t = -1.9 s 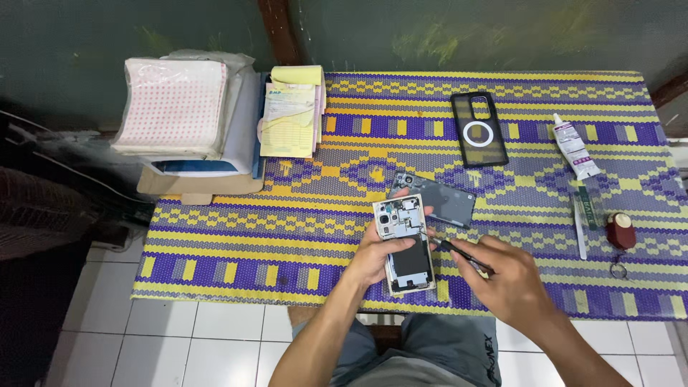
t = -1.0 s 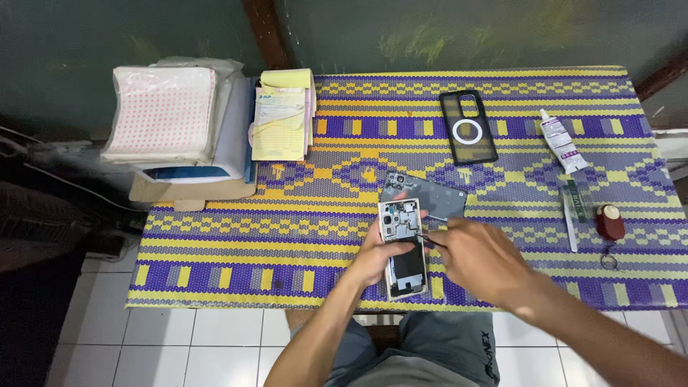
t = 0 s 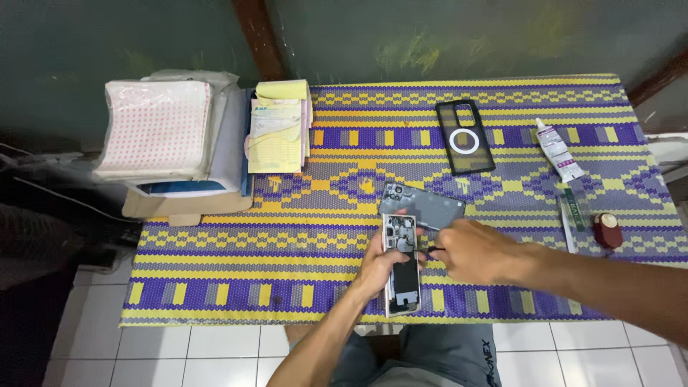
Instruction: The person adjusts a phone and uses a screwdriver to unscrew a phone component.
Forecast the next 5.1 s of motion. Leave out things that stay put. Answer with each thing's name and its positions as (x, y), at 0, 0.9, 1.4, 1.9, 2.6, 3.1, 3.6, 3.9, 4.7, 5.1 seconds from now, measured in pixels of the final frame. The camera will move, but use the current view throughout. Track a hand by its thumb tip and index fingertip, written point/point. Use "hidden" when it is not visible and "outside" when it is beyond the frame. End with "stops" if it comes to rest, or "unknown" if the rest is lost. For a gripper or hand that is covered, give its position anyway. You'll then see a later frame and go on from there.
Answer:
left hand: (407, 265)/(405, 217) (403, 263)/(404, 217) (402, 266)/(404, 221) (400, 261)/(403, 215) (399, 259)/(400, 216) (407, 246)/(402, 219) (408, 245)/(402, 218) (406, 236)/(402, 224) (409, 236)/(404, 222) (403, 238)/(398, 226)
right hand: (439, 257)/(452, 269) (437, 261)/(447, 276) (445, 264)/(452, 273) (441, 259)/(453, 271) (444, 249)/(442, 261) (447, 256)/(432, 266) (440, 258)/(427, 259) (438, 254)/(431, 260) (441, 254)/(432, 257) (441, 259)/(434, 251)

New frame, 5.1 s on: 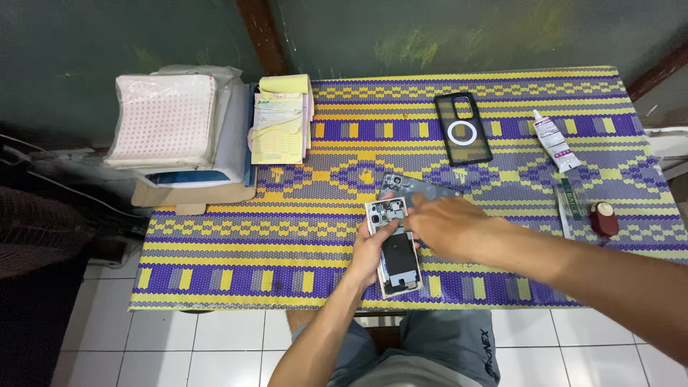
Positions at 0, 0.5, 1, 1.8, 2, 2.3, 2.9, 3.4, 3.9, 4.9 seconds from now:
opened smartphone with exposed internals: (393, 247) (394, 248) (395, 249) (393, 247) (393, 248) (393, 247) (392, 242) (387, 230) (384, 228) (380, 216)
black screwdriver: hidden hidden hidden hidden hidden (469, 190) (455, 218) (438, 247) (423, 248) (411, 240)
left hand: (399, 226)/(395, 215) (397, 228)/(395, 206) (392, 221)/(392, 205) (380, 214)/(396, 200) (378, 216)/(406, 210) (376, 208)/(412, 211) (401, 254)/(408, 213) (395, 237)/(405, 208) (389, 224)/(392, 203) (386, 224)/(389, 206)
right hand: (435, 245)/(429, 238) (432, 255)/(423, 248) (419, 251)/(414, 246) (457, 196)/(446, 190) (450, 206)/(445, 206) (464, 201)/(453, 176) (426, 236)/(445, 241) (414, 260)/(420, 270) (416, 255)/(410, 233) (406, 253)/(395, 228)

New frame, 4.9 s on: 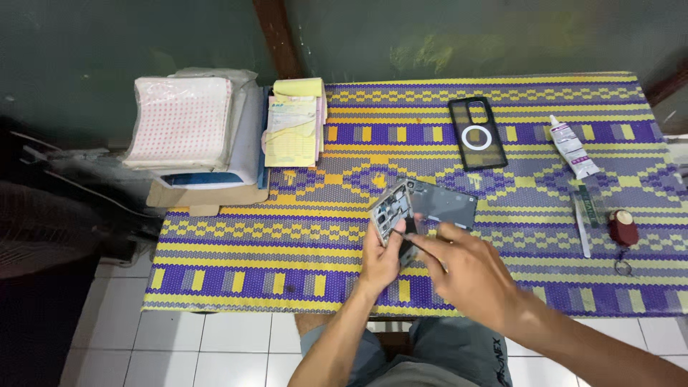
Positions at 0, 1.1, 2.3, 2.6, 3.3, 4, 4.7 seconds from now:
opened smartphone with exposed internals: (396, 223) (405, 210) (420, 236) (422, 255) (418, 253) (419, 256) (408, 258)
black screwdriver: (428, 247) (442, 237) (459, 239) (454, 245) (436, 242) (450, 244) (442, 249)
left hand: (402, 230)/(405, 212) (408, 222)/(402, 191) (429, 234)/(414, 189) (440, 261)/(432, 213) (435, 259)/(425, 204) (430, 252)/(422, 214) (401, 220)/(424, 213)
right hand: (423, 261)/(411, 235) (437, 245)/(426, 243) (448, 249)/(451, 264) (458, 259)/(445, 267) (454, 263)/(450, 267) (452, 259)/(444, 267) (437, 260)/(430, 260)

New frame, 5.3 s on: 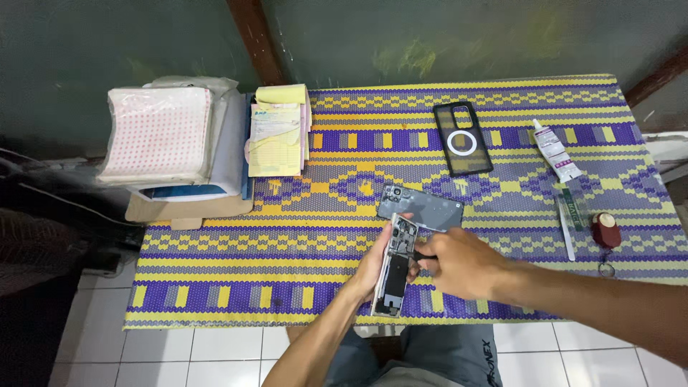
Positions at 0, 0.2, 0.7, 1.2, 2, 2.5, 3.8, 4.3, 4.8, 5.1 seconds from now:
black screwdriver: (424, 257) (423, 258) (416, 257) (421, 256) (423, 259) (416, 258) (417, 260) (430, 259) (437, 262) (435, 267)
right hand: (424, 266)/(422, 271) (426, 269)/(425, 273) (439, 274)/(424, 255) (412, 271)/(408, 258) (433, 277)/(428, 283) (440, 269)/(430, 260) (423, 275)/(427, 277) (432, 268)/(430, 278) (434, 270)/(416, 260) (431, 275)/(414, 259)

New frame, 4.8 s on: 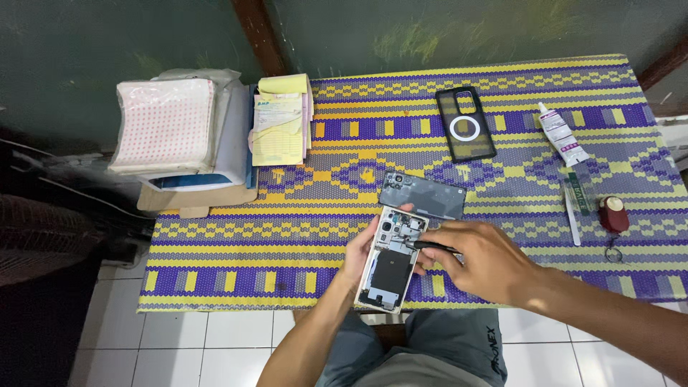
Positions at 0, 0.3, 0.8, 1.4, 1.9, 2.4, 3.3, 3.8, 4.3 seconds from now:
black screwdriver: (435, 246) (433, 251) (420, 254) (419, 254) (423, 247) hidden hidden hidden hidden
right hand: (432, 254)/(415, 244) (429, 258)/(412, 243) (416, 261)/(400, 245) (411, 262)/(401, 260) (413, 259)/(410, 263) (425, 257)/(423, 251) (415, 261)/(428, 269) (409, 256)/(403, 245) (420, 258)/(419, 262)

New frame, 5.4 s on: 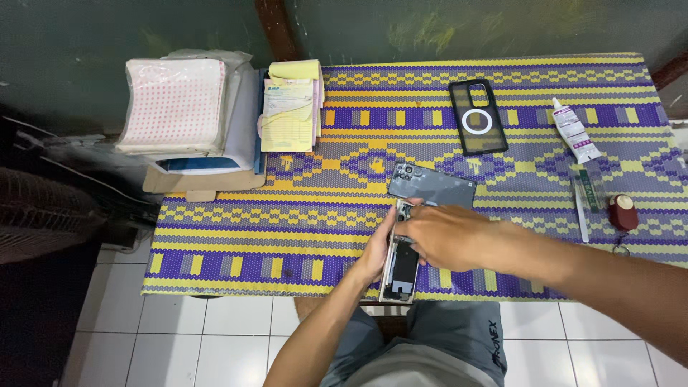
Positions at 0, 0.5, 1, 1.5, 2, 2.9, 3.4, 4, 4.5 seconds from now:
opened smartphone with exposed internals: (402, 253) (403, 253) (405, 253) (399, 246) (395, 246) (395, 247) (390, 239) (393, 245) (391, 248)
black screwdriver: hidden hidden (419, 232) hidden hidden (451, 265) (456, 242) (464, 213) (466, 207)
left hand: (393, 213)/(419, 205) (399, 203)/(425, 206) (395, 224)/(416, 218) (381, 206)/(411, 194) (372, 204)/(408, 189) (370, 209)/(408, 195) (362, 203)/(397, 187) (369, 206)/(405, 190) (369, 208)/(407, 194)
right hand: (421, 249)/(398, 240) (420, 254)/(404, 247) (415, 244)/(392, 233) (467, 186)/(459, 184) (464, 182)/(457, 186) (397, 277)/(384, 244) (392, 294)/(390, 253) (445, 203)/(440, 209) (445, 192)/(440, 202)

